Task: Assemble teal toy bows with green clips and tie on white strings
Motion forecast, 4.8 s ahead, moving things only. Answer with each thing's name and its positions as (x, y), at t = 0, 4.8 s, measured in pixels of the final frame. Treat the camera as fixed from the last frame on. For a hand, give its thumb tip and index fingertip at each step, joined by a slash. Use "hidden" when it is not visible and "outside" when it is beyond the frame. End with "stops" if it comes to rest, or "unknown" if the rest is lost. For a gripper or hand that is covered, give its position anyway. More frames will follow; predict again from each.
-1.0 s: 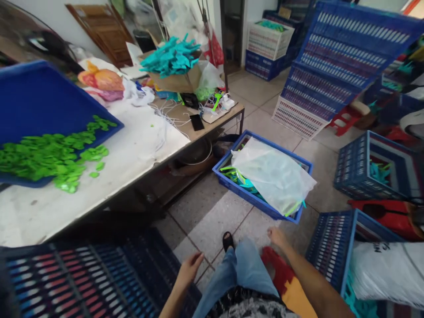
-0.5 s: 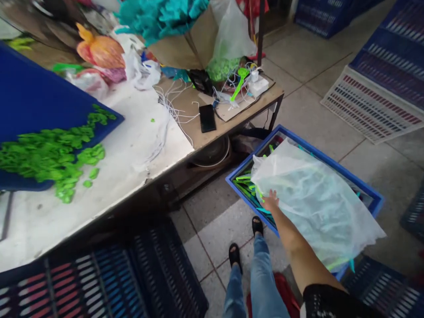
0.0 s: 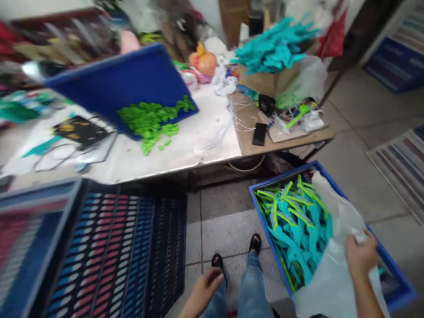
left hand: (226, 276)/(226, 273) outside

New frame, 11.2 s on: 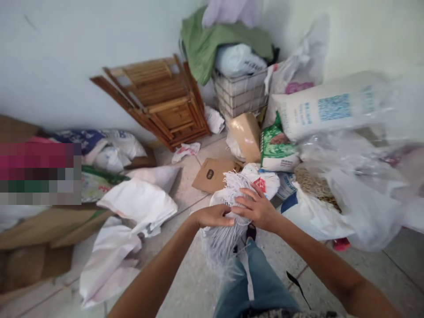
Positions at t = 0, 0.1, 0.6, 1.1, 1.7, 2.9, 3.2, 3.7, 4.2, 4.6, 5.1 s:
thick bundle of white strings: (229, 216) (282, 245) hidden hidden hidden hidden hidden hidden hidden hidden hidden
left hand: (239, 225)/(240, 225) (257, 237)/(261, 231) outside outside outside unknown
right hand: (242, 213)/(230, 211) (264, 216)/(250, 208) outside outside unknown

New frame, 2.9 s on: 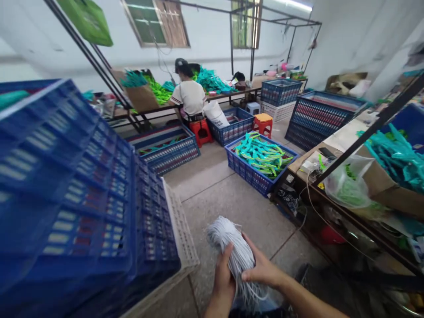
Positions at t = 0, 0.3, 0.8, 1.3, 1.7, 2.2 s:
thick bundle of white strings: (237, 256) (213, 179) (196, 126) (217, 111) (229, 106) (254, 100)
left hand: (234, 244)/(236, 240) (212, 171)/(215, 172) (196, 122)/(197, 123) (216, 110)/(218, 115) (228, 108)/(230, 113) (255, 100)/(254, 103)
right hand: (247, 284)/(240, 233) (213, 185)/(219, 170) (194, 127)/(198, 122) (212, 106)/(220, 107) (228, 100)/(234, 102) (253, 96)/(257, 100)

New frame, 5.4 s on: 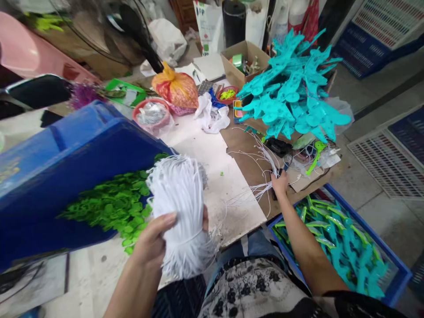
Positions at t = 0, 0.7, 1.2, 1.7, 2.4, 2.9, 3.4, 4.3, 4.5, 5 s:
thick bundle of white strings: (180, 215) (218, 145) (228, 157) (228, 157) (226, 159) (224, 158) (203, 157) (220, 161) (221, 163) (224, 162)
small bunch of loose white strings: (268, 177) (267, 165) stops
left hand: (178, 214)/(197, 205) (245, 138)/(236, 134) (236, 177)/(226, 175) (243, 166)/(229, 165) (237, 170)/(230, 166) (233, 167)/(224, 163) (203, 160)/(201, 155) (220, 187)/(223, 189) (214, 192)/(214, 194) (225, 167)/(217, 158)
right hand: (272, 172)/(275, 170) (237, 170)/(231, 168) (235, 175)/(232, 174) (232, 177)/(232, 173) (227, 161)/(229, 161) (236, 155)/(230, 160) (217, 126)/(198, 126) unknown

